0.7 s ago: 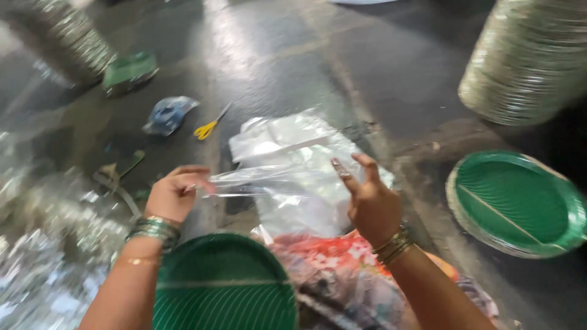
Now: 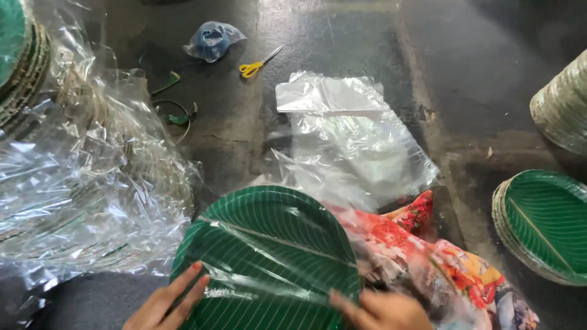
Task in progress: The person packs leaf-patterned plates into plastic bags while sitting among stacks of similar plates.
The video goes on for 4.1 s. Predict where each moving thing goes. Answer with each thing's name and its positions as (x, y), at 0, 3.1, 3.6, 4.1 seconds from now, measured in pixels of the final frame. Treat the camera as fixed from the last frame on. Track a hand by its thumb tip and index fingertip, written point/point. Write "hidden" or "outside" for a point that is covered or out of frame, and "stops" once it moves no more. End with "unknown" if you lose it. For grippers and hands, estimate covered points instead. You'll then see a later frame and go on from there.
stack of green leaf-patterned plates: hidden outside outside (372, 272)
right hand: (357, 303)/(342, 280) outside outside outside

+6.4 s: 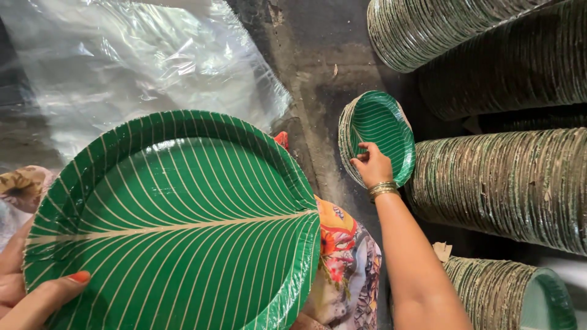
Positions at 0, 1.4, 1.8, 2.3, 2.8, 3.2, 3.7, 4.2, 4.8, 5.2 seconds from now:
stack of green leaf-patterned plates: (172, 227) (178, 222) (189, 240) (211, 303) (259, 306) (235, 315) (138, 281) (139, 261) (251, 305) (260, 318)
bunch of green leaf-patterned plates: (381, 138) (392, 125) outside outside hidden hidden outside outside outside outside
left hand: (74, 286)/(63, 217) (86, 279)/(71, 205) (73, 302)/(30, 218) outside outside outside outside outside outside outside
right hand: (352, 161)/(361, 146) (394, 149)/(405, 131) outside outside outside outside unknown

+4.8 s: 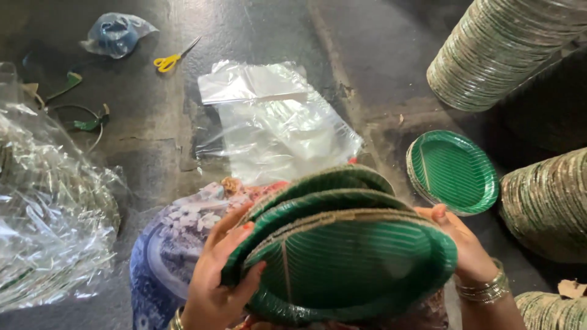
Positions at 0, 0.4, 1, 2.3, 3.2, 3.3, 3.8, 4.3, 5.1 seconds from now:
stack of green leaf-patterned plates: (326, 243) (328, 242) (356, 246) (361, 254) (367, 254) (354, 243) (201, 269) (188, 226) (188, 226)
bunch of green leaf-patterned plates: (349, 264) (343, 254) hidden hidden hidden hidden hidden hidden hidden
clear plastic bag: hidden hidden hidden hidden hidden hidden (274, 146) (286, 136) (278, 150)
left hand: (261, 265)/(253, 226) (275, 262)/(282, 228) (332, 300)/(346, 279) (325, 294)/(337, 266) (328, 299)/(339, 272) (303, 293)/(318, 258) (114, 298)/(90, 258) (264, 111)/(263, 97) (282, 142)/(279, 127)
right hand: (436, 210)/(416, 223) (397, 215)/(403, 195) (381, 243)/(399, 232) (400, 272)/(406, 234) (398, 265)/(407, 235) (383, 252)/(400, 224) (327, 235)/(331, 203) (302, 176)/(311, 165) (307, 136)/(302, 147)

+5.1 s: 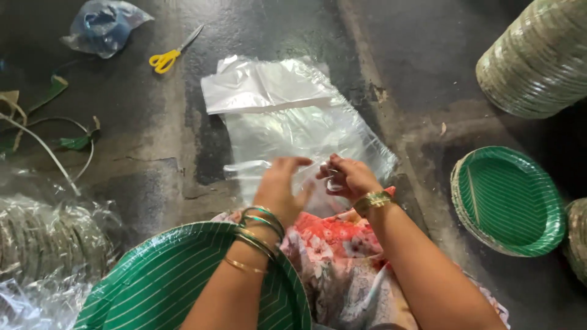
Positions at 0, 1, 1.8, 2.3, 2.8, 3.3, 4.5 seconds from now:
clear plastic bag: (298, 179) (315, 213) (318, 229) (348, 221) (359, 213) (354, 214) (236, 211)
left hand: (305, 179)/(301, 159) (342, 200)/(339, 202) (351, 214)/(330, 209) (332, 194)/(334, 181) (304, 192)/(303, 162) (310, 217)/(324, 175) (122, 210)/(135, 196)
right hand: (332, 158)/(326, 170) (361, 190)/(359, 200) (346, 210)/(352, 173) (369, 207)/(365, 204) (386, 208)/(370, 185) (384, 217)/(374, 184) (341, 218)/(310, 190)

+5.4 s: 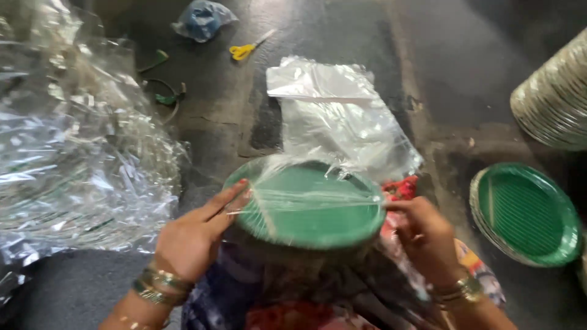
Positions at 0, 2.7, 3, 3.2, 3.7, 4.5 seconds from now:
stack of green leaf-patterned plates: hidden outside outside outside (374, 261) (340, 211)
right hand: (405, 233)/(393, 213) outside outside outside outside/(410, 325) (381, 272)/(384, 230)

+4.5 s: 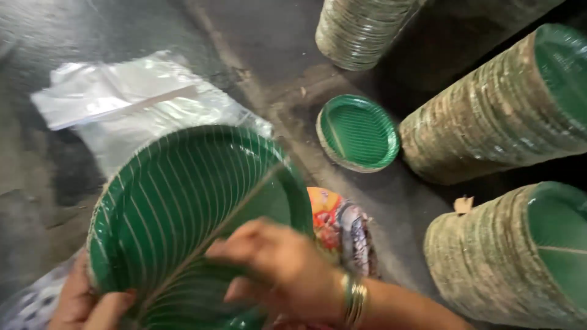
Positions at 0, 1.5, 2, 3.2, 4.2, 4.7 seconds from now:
stack of green leaf-patterned plates: (202, 229) (223, 248) (199, 270) (226, 265) (198, 272) outside
bunch of green leaf-patterned plates: (360, 130) (351, 112) (202, 232) (267, 286) hidden hidden
left hand: (121, 293)/(112, 239) (159, 280)/(141, 235) (146, 277)/(140, 239) outside/(238, 292) outside/(147, 305) outside
right hand: (242, 286)/(222, 245) (363, 130)/(369, 114) (300, 286)/(289, 275) (284, 280)/(304, 283) outside/(195, 309) outside

